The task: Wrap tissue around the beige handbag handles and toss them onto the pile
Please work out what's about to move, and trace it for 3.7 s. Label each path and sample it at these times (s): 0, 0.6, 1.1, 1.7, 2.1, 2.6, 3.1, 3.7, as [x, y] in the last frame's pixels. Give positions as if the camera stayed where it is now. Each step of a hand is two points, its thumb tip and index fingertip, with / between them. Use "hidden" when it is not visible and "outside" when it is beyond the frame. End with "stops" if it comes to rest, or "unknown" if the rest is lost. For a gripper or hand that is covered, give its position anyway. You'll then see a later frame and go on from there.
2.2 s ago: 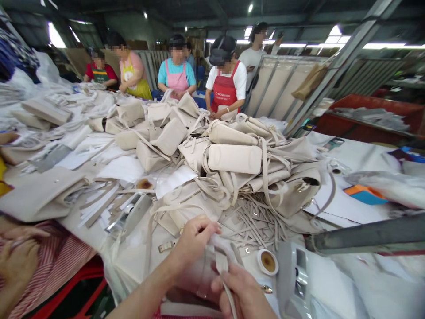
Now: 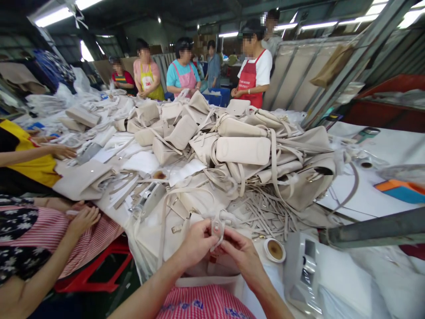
beige handbag with gold clasp: [212, 262] [217, 260] [214, 257] [212, 253] [210, 252] [206, 239] [202, 245] [202, 244]
left hand: [217, 242]/[219, 237] [216, 239]/[214, 235] [218, 237]/[218, 238] [214, 225]/[215, 231] [218, 240]/[215, 245] [210, 200]/[209, 204] [211, 213]/[211, 219] [212, 219]/[213, 220]
right hand: [217, 242]/[214, 229] [214, 248]/[218, 240] [213, 246]/[218, 248] [215, 256]/[209, 259] [213, 273]/[206, 276] [264, 286]/[254, 278] [268, 265]/[274, 254] [264, 294]/[262, 281]

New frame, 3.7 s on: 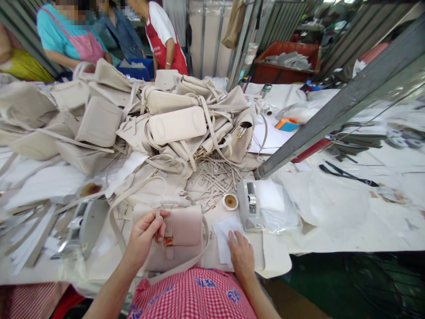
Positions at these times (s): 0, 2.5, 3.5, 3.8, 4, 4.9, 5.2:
beige handbag with gold clasp: [173, 237] [163, 237] [163, 237] [163, 237] [163, 237] [180, 219] [182, 218]
white tissue sheet: [227, 237] [230, 244] [212, 268] [201, 283] outside [154, 276] [166, 260]
left hand: [163, 217]/[168, 215] [234, 229]/[230, 235] unknown
right hand: [233, 241]/[229, 233] [238, 243]/[234, 242] [198, 185]/[199, 180] [226, 258]/[223, 229] [213, 287]/[198, 251] [171, 240]/[176, 240] [176, 229]/[184, 237]

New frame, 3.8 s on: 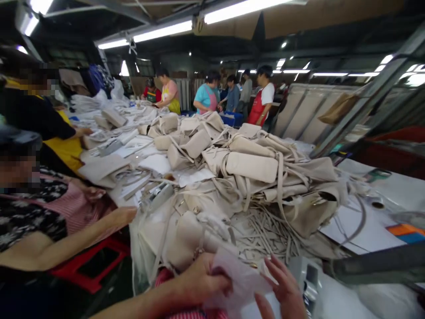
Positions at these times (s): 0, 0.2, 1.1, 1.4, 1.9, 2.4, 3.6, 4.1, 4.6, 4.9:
beige handbag with gold clasp: [196, 244] [196, 244] [214, 240] [216, 242] [216, 243] [210, 257] [204, 263] [201, 258] [202, 249] [203, 249]
white tissue sheet: [238, 281] [217, 282] [207, 250] [214, 251] [213, 252] [214, 238] [214, 228] [227, 225] [233, 230] [231, 226]
left hand: [234, 291]/[242, 290] [214, 288]/[220, 282] [198, 222]/[202, 222] [214, 216]/[211, 216] [211, 210]/[213, 209] [212, 215]/[210, 210] [220, 217]/[221, 220] [230, 214]/[226, 216] stops
right hand: [259, 300]/[266, 269] [242, 301]/[233, 268] [217, 239]/[215, 247] [224, 234]/[223, 249] [223, 232]/[218, 241] [222, 219]/[216, 223] [218, 216]/[222, 215] [227, 225]/[231, 217] [217, 242]/[237, 242] [226, 234]/[229, 237]

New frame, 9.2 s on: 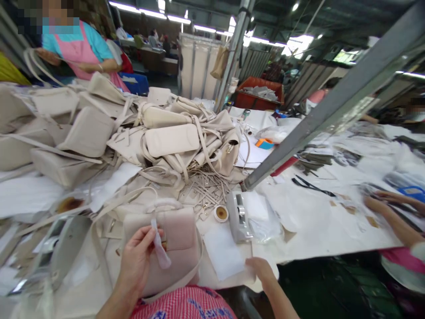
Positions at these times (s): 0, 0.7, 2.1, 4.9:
beige handbag with gold clasp: [161, 250] [163, 258] [159, 260] outside
white tissue sheet: [160, 246] [159, 233] [143, 260] outside
left hand: [162, 229]/[159, 230] [163, 235]/[164, 239] [148, 243]/[146, 250] unknown
right hand: [242, 247]/[245, 258] [159, 232]/[165, 241] [167, 225]/[167, 232] unknown

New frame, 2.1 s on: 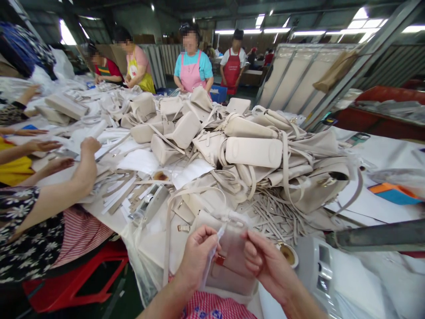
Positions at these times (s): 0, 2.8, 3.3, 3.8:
beige handbag with gold clasp: [224, 257] [195, 34] [203, 95] [203, 95]
white tissue sheet: [214, 248] outside hidden hidden
white tissue sheet: [192, 172] [192, 172] [192, 172] [173, 153]
left hand: [221, 236]/[216, 240] outside [189, 186]/[188, 182] [171, 155]/[169, 154]

